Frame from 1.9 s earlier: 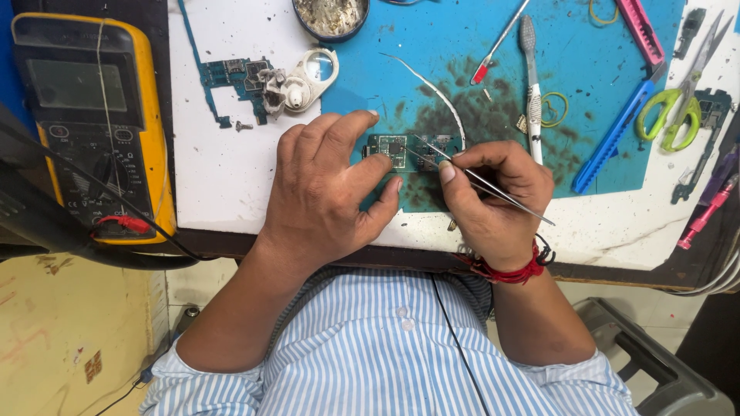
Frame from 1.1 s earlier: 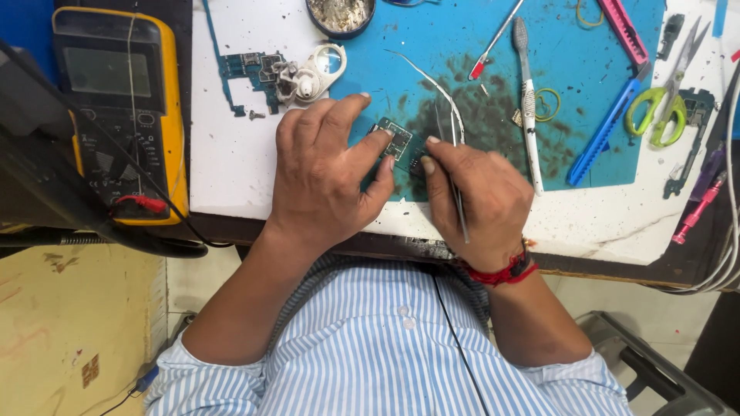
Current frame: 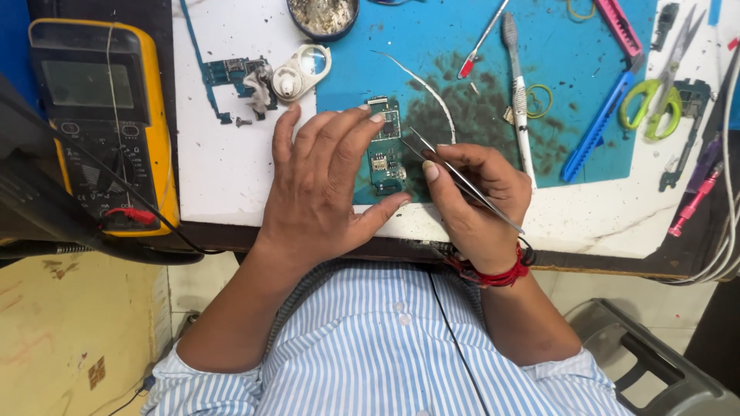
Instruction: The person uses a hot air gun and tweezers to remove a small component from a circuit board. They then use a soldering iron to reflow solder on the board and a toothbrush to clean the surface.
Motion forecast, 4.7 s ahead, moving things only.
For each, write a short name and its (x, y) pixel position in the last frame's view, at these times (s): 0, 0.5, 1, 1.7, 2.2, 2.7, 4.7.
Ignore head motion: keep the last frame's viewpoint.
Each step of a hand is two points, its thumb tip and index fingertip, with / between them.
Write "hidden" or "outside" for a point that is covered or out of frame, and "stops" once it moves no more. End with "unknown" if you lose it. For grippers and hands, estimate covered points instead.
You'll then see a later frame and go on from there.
metal tweezers: (465, 185) (462, 184) (460, 182) (459, 182) (459, 183) (456, 199) (569, 106)
metal scalpel with red tip: (483, 37) (483, 37) (483, 37) (483, 37) (483, 37) (483, 37) (501, 58)
left hand: (405, 203)/(375, 121) (404, 197)/(373, 114) (410, 206)/(375, 114) (411, 208)/(374, 116) (409, 208)/(371, 125) (392, 193)/(376, 178) (386, 194)/(368, 159)
right hand: (435, 167)/(444, 149) (430, 165)/(437, 151) (428, 166)/(436, 153) (427, 167)/(434, 154) (428, 167)/(435, 154) (421, 188)/(430, 170) (495, 83)/(547, 73)

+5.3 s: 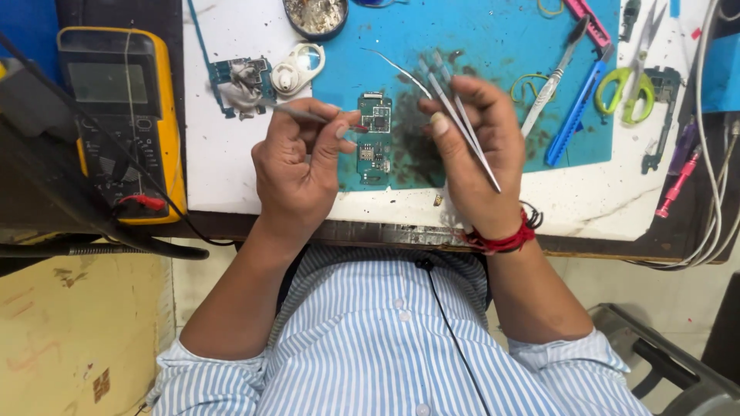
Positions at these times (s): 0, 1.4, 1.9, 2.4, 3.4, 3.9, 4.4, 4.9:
metal tweezers: (465, 129) (450, 155) (428, 176) (415, 188) stops
metal scalpel with red tip: (312, 117) (291, 132) (295, 135) stops
right hand: (441, 122)/(454, 86) (414, 144)/(419, 130) (401, 158)/(406, 144) (392, 169)/(395, 155) stops

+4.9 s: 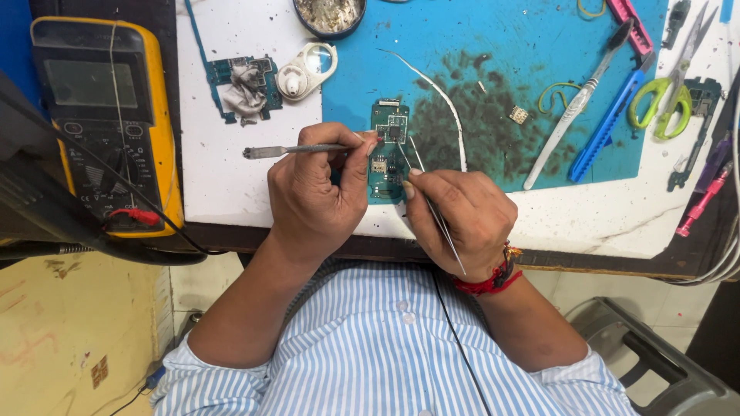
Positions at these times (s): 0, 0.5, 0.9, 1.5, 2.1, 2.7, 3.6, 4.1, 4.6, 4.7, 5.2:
metal tweezers: (435, 208) (434, 207) (435, 211) (433, 206) (434, 209) (434, 207) (435, 207) (443, 192) (443, 205) (445, 205) (441, 231)
right hand: (408, 186)/(415, 175) (409, 186)/(416, 175) (409, 187)/(416, 177) (410, 186)/(417, 176) (409, 187)/(415, 175) (407, 187)/(415, 177) (413, 187)/(419, 176) (418, 182)/(430, 154) (419, 191)/(423, 158) (425, 184)/(427, 149) (428, 218)/(419, 171)

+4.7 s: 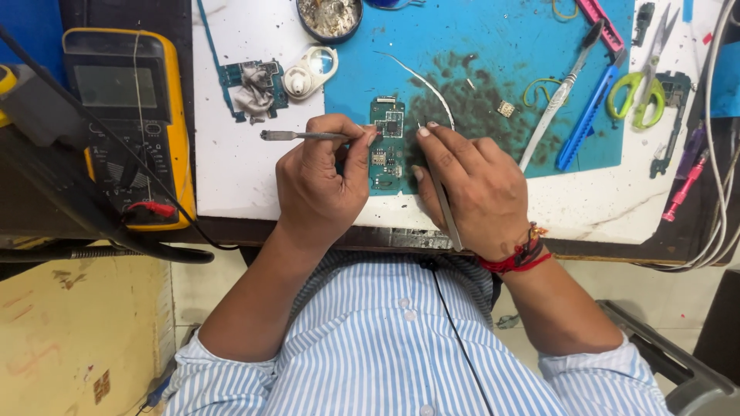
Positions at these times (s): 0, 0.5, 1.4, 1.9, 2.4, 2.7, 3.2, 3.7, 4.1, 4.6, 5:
metal tweezers: (438, 188) (435, 215) (477, 146) (466, 144) (470, 152) stops
right hand: (419, 169)/(419, 134) (422, 203)/(412, 157) (451, 145)/(449, 119) (437, 135)/(443, 126) (428, 136)/(435, 128) stops

